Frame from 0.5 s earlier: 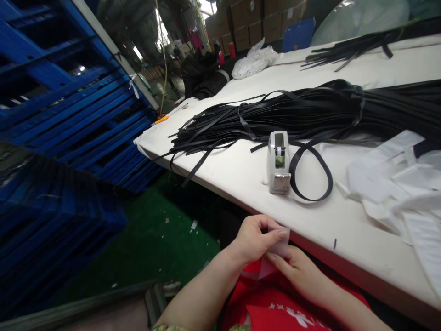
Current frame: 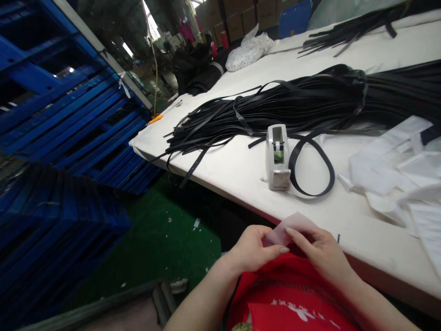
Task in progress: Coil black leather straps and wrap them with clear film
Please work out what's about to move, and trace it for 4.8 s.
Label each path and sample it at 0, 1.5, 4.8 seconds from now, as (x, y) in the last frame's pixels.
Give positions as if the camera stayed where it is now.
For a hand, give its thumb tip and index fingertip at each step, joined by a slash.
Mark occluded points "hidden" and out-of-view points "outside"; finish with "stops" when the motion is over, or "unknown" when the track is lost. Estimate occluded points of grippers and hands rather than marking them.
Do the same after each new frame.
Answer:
clear film sleeve: (289, 230) (281, 240) (277, 266)
left hand: (291, 251)/(282, 252) (283, 248)/(267, 250) (303, 296)/(292, 286)
right hand: (287, 229)/(282, 235) (316, 201)/(307, 199) unknown

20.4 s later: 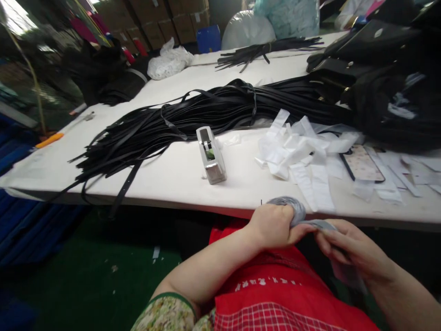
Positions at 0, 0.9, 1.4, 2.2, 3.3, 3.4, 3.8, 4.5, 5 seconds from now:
black leather strap: (293, 211) (280, 216) (276, 225) (279, 258) (278, 240) (278, 241) (279, 244) (279, 255) (275, 256)
clear film sleeve: (295, 213) (280, 216) (276, 225) (279, 260) (278, 241) (278, 242) (279, 245) (279, 255) (275, 256)
small white paper strip: hidden hidden hidden hidden (424, 173) (426, 175) outside (312, 246) (280, 251)
left hand: (314, 226)/(296, 226) (264, 192)/(283, 212) (277, 210)/(277, 207) (280, 234)/(285, 237) (278, 225)/(278, 233) (278, 225)/(278, 233) (280, 227)/(280, 235) (271, 218)/(284, 234) (273, 225)/(284, 233)
right hand: (318, 224)/(320, 246) (284, 216)/(276, 223) (278, 235)/(274, 224) (283, 260)/(278, 250) (416, 187)/(408, 187) (421, 186)/(412, 187) outside (333, 240)/(326, 239) (293, 263)/(280, 255)

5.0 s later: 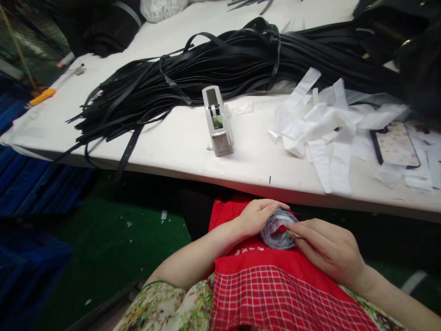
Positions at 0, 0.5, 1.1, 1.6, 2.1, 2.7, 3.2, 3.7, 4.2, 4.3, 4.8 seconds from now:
black leather strap: (279, 230) (290, 237) (291, 237) (288, 233) (287, 236) (282, 231) (246, 201) (215, 192) stops
clear film sleeve: (279, 230) (290, 237) (291, 237) (288, 233) (287, 236) (282, 231) (246, 201) (215, 192) stops
small white paper strip: (287, 227) (292, 220) (295, 224) (291, 219) (290, 232) (285, 220) (250, 194) (212, 192) (214, 192) stops
piece of clear adhesive tape: hidden hidden hidden hidden hidden hidden hidden hidden (213, 142) (218, 142) (222, 151)
left hand: (281, 202)/(290, 210) (293, 226)/(296, 227) (292, 226)/(297, 225) (289, 223)/(287, 219) (290, 231)/(283, 216) (297, 232)/(287, 225) (253, 193)/(253, 188) (223, 196)/(221, 189) unknown
right hand: (298, 238)/(285, 230) (291, 207)/(294, 216) (286, 215)/(283, 216) (288, 210)/(285, 213) (286, 223)/(287, 227) (288, 218)/(282, 220) (263, 198)/(247, 187) (208, 125)/(214, 134) (209, 142)/(218, 154) (211, 142)/(218, 155) (220, 153)/(225, 157)

